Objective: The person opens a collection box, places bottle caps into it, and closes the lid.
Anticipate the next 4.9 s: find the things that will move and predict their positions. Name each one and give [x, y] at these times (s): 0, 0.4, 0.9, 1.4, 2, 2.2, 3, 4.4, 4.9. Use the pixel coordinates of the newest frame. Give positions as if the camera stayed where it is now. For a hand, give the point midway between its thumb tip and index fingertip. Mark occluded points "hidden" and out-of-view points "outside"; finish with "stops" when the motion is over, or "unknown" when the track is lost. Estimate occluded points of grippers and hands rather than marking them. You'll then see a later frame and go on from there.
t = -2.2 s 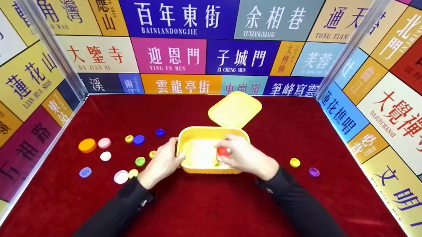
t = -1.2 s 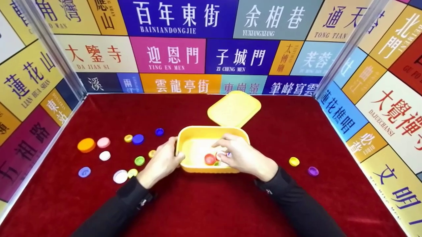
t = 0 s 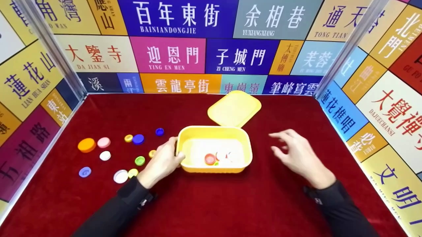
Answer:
purple bottle cap: hidden hidden hidden [315, 167] [301, 158] [289, 151] [231, 140] [222, 145] [222, 145]
right hand: [275, 139] [296, 146] [306, 159] [312, 166] [298, 156] [288, 149] [232, 139] [249, 137] [278, 141]

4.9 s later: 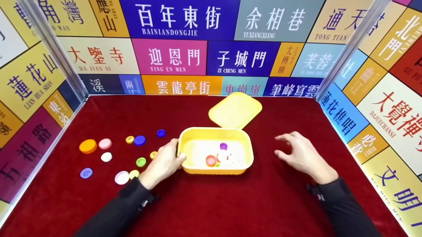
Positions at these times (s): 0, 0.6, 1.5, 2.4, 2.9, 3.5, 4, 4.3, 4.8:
yellow bottle cap: hidden [295, 162] [286, 155] [232, 139] [224, 144] stops
right hand: [279, 143] [292, 159] [284, 153] [231, 139] [229, 140] [232, 139] [243, 128] [248, 130] [247, 139]

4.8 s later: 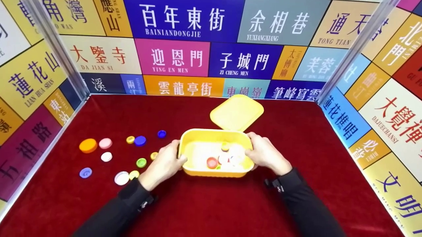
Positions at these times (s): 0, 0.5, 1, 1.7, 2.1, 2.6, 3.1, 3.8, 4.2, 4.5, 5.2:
small dark blue bottle cap: [162, 134] [162, 134] [162, 134] [162, 134] [164, 132] [194, 142] [203, 144] stops
left hand: [188, 147] [188, 144] [169, 128] [169, 132] [172, 129] [200, 139] [205, 145] [184, 128] [145, 125] [115, 128] [98, 138]

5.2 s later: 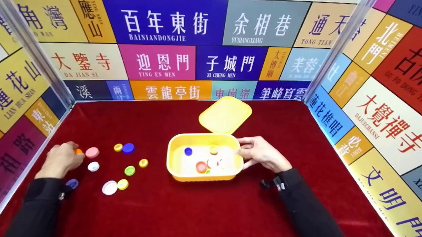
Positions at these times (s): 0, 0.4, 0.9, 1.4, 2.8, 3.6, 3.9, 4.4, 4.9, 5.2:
large orange bottle cap: [78, 153] [78, 152] [92, 143] [149, 137] [190, 159] stops
blue bottle cap: [128, 148] [128, 148] [128, 148] [128, 148] [128, 148] hidden hidden [134, 147] [133, 146] [136, 143]
left hand: [83, 148] [85, 151] [101, 140] [157, 134] [196, 145] [158, 132] [146, 138] [141, 143] [140, 144] [143, 141]

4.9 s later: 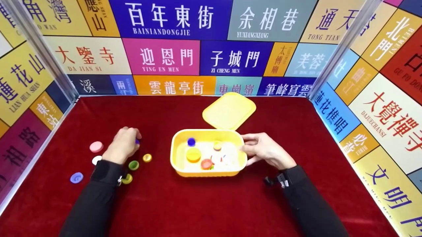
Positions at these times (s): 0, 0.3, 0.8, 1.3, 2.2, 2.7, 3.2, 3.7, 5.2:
blue bottle cap: [137, 141] [140, 138] [164, 134] [191, 156] [194, 167] stops
pink bottle cap: [96, 147] [96, 147] [96, 147] [96, 147] [96, 147] [96, 147] hidden hidden [139, 133]
left hand: [144, 139] [147, 135] [175, 130] [202, 154] [198, 147] [175, 129] [132, 122] [109, 134] [148, 127]

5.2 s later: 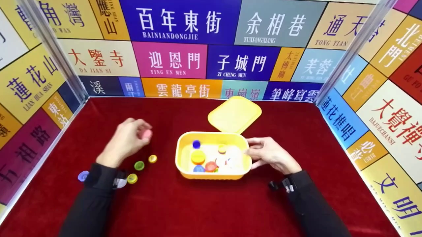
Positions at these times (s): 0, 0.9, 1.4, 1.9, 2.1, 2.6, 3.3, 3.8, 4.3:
pink bottle cap: [146, 134] [196, 160] stops
small golden yellow bottle cap: [129, 143] [129, 143] [129, 143] [129, 143] [129, 143] hidden hidden [135, 141] [139, 141]
left hand: [154, 129] [205, 155] [202, 151] [195, 144] [190, 140] [165, 130] [145, 139] stops

